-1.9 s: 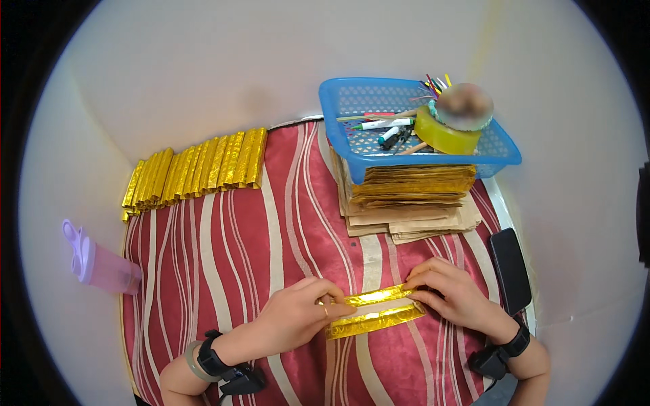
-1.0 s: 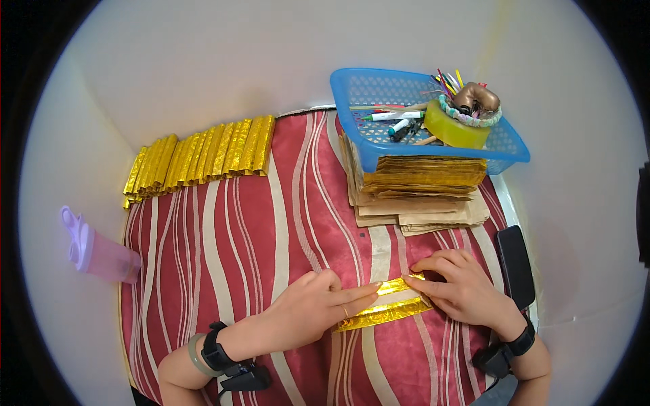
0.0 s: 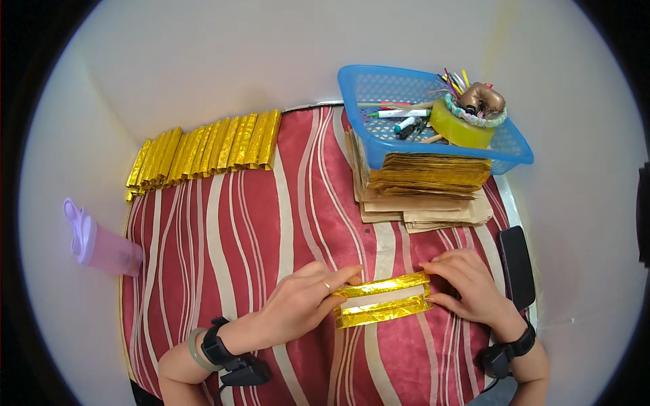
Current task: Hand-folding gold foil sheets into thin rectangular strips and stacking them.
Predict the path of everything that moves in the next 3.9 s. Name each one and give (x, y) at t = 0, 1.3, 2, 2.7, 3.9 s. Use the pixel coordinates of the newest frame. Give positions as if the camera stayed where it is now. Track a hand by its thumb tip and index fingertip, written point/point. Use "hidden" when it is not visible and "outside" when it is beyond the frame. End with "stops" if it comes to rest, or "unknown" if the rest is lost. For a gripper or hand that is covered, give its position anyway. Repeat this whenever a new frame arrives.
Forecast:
left hand: (340, 304)/(358, 273) (336, 337)/(329, 320) (337, 312)/(330, 307) (336, 311)/(366, 295) (333, 317)/(333, 310)
right hand: (428, 300)/(422, 266) (427, 307)/(429, 297) (417, 295)/(430, 289) (400, 334)/(390, 286) (416, 307)/(401, 283)

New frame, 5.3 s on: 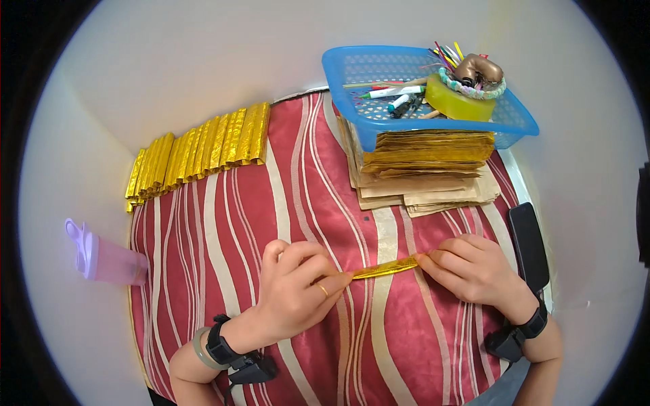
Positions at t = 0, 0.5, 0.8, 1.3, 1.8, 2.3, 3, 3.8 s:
gold foil sheet folded into a strip: (385, 269) (378, 279) (381, 276) (386, 274) (376, 277) (390, 266) (387, 268) (373, 279)
left hand: (339, 283)/(347, 278) (349, 297)/(365, 282) (339, 293)/(375, 283) (340, 303)/(373, 282) (315, 312)/(342, 295) (317, 311)/(346, 294) (318, 312)/(346, 295) (324, 315)/(337, 299)
right hand: (436, 268)/(424, 258) (425, 279)/(406, 261) (421, 285)/(398, 263) (411, 315)/(402, 261) (413, 309)/(406, 255) (376, 352)/(374, 279) (372, 350)/(362, 285) (424, 280)/(413, 260)

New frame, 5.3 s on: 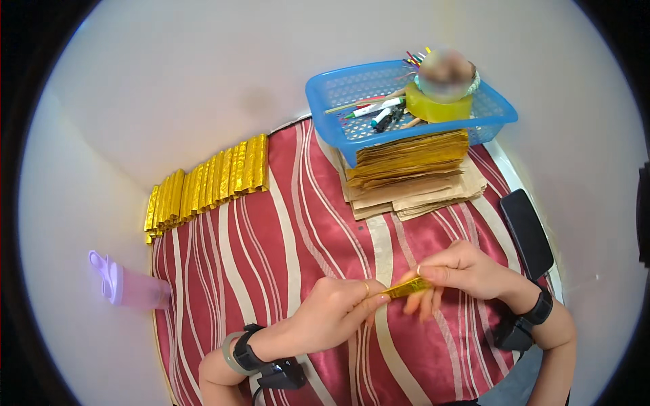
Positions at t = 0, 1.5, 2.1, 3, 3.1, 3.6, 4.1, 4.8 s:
gold foil sheet folded into a strip: (398, 290) (398, 294) (398, 325) (393, 338) (392, 337) (391, 341) stops
left hand: (386, 299)/(388, 302) (378, 317)/(391, 297) (377, 298)/(383, 265) (378, 308)/(387, 301) (379, 301)/(387, 291) (379, 309)/(386, 298) (379, 307)/(383, 302) (380, 312)/(384, 307)
right hand: (416, 277)/(396, 288) (412, 270)/(394, 236) (407, 295)/(401, 261) (409, 300)/(402, 292) (412, 296)/(404, 287) (406, 294)/(397, 293) (405, 295)/(398, 293) (407, 300)/(398, 296)

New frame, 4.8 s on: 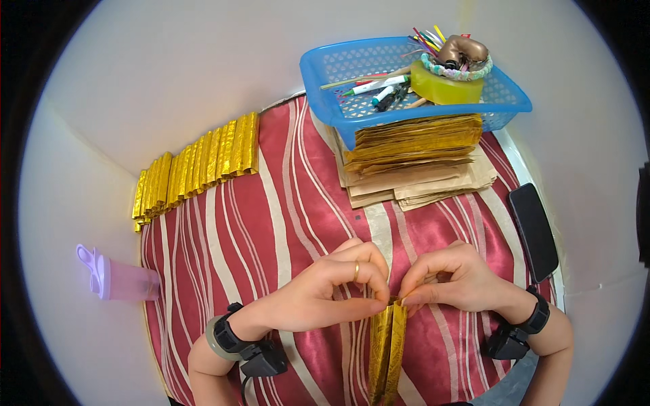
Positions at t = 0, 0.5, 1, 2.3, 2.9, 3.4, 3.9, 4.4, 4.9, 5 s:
gold foil sheet folded into a strip: (387, 350) (366, 353) (371, 234) (393, 317) (381, 339) (377, 346) (367, 352) stops
left hand: (377, 314)/(381, 309) (387, 308)/(383, 303) (289, 197)/(293, 190) (369, 285)/(369, 280) (382, 298)/(383, 291) (382, 294)/(379, 290) stops
right hand: (406, 301)/(396, 295) (403, 306)/(394, 300) (432, 228)/(432, 226) (410, 258)/(404, 245) (407, 305)/(406, 295) (413, 306)/(405, 300) (411, 308)/(400, 304) (408, 313)/(401, 307) (408, 309)/(398, 303) (407, 307)/(397, 300)

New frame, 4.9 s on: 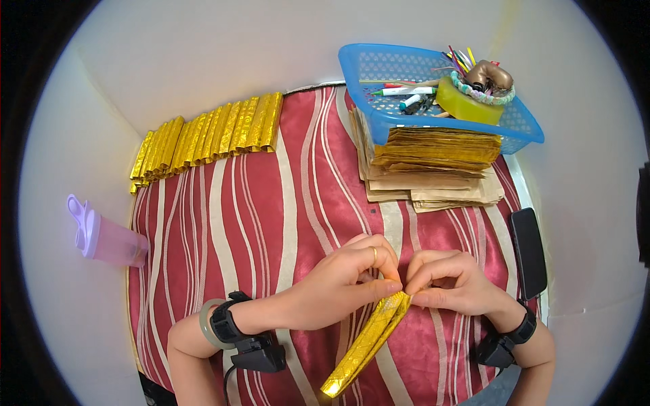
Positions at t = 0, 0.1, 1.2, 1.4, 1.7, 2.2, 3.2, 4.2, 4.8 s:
gold foil sheet folded into a strip: (368, 343) (364, 343) (362, 342) (359, 342) (360, 342) (399, 269) (404, 273) (389, 249) (205, 117)
left hand: (396, 291)/(388, 290) (393, 288)/(385, 287) (394, 294)/(390, 291) (393, 292)/(389, 289) (398, 299)/(393, 293) (389, 290)/(403, 228) (389, 296)/(411, 241) (359, 271)/(367, 235) (197, 149)/(185, 148)
right hand: (411, 306)/(402, 299) (411, 303)/(402, 296) (405, 310)/(398, 303) (405, 308)/(398, 300) (405, 305)/(400, 300) (415, 270)/(411, 265) (412, 277)/(416, 261) (419, 253)/(412, 231) (425, 252)/(422, 232)

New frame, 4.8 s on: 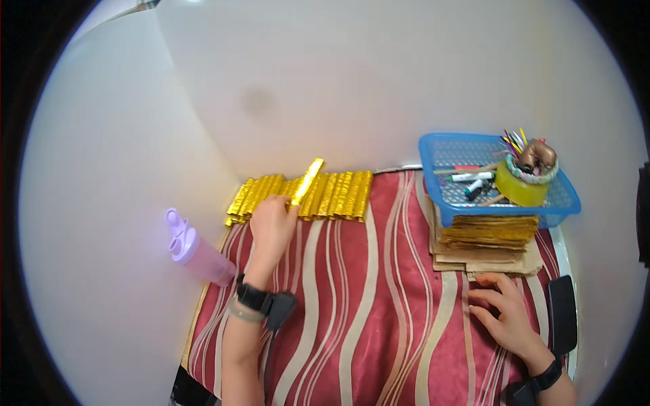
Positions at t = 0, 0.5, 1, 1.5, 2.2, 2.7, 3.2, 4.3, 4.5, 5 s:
gold foil sheet folded into a strip: (307, 183) (279, 191) (277, 189) (281, 195) stops
foil sheet with tan paper backing: hidden hidden hidden hidden hidden hidden hidden (473, 274) (476, 286) (445, 318)
left hand: (298, 207)/(287, 204) (276, 209)/(270, 208) (299, 201)/(294, 202) (459, 307)/(477, 277) (442, 292)/(453, 280) (435, 264)/(444, 257) (433, 266)/(442, 260) (431, 268)/(459, 258) (428, 267)/(456, 258) (418, 323)/(421, 317)
right hand: (472, 313)/(471, 296) (470, 312)/(469, 297) (482, 300)/(481, 284) (495, 292)/(497, 262) (498, 289)/(496, 269) (497, 287)/(495, 267) (502, 276)/(502, 251) (500, 286)/(501, 275) (491, 325)/(492, 315) (466, 361)/(461, 352)

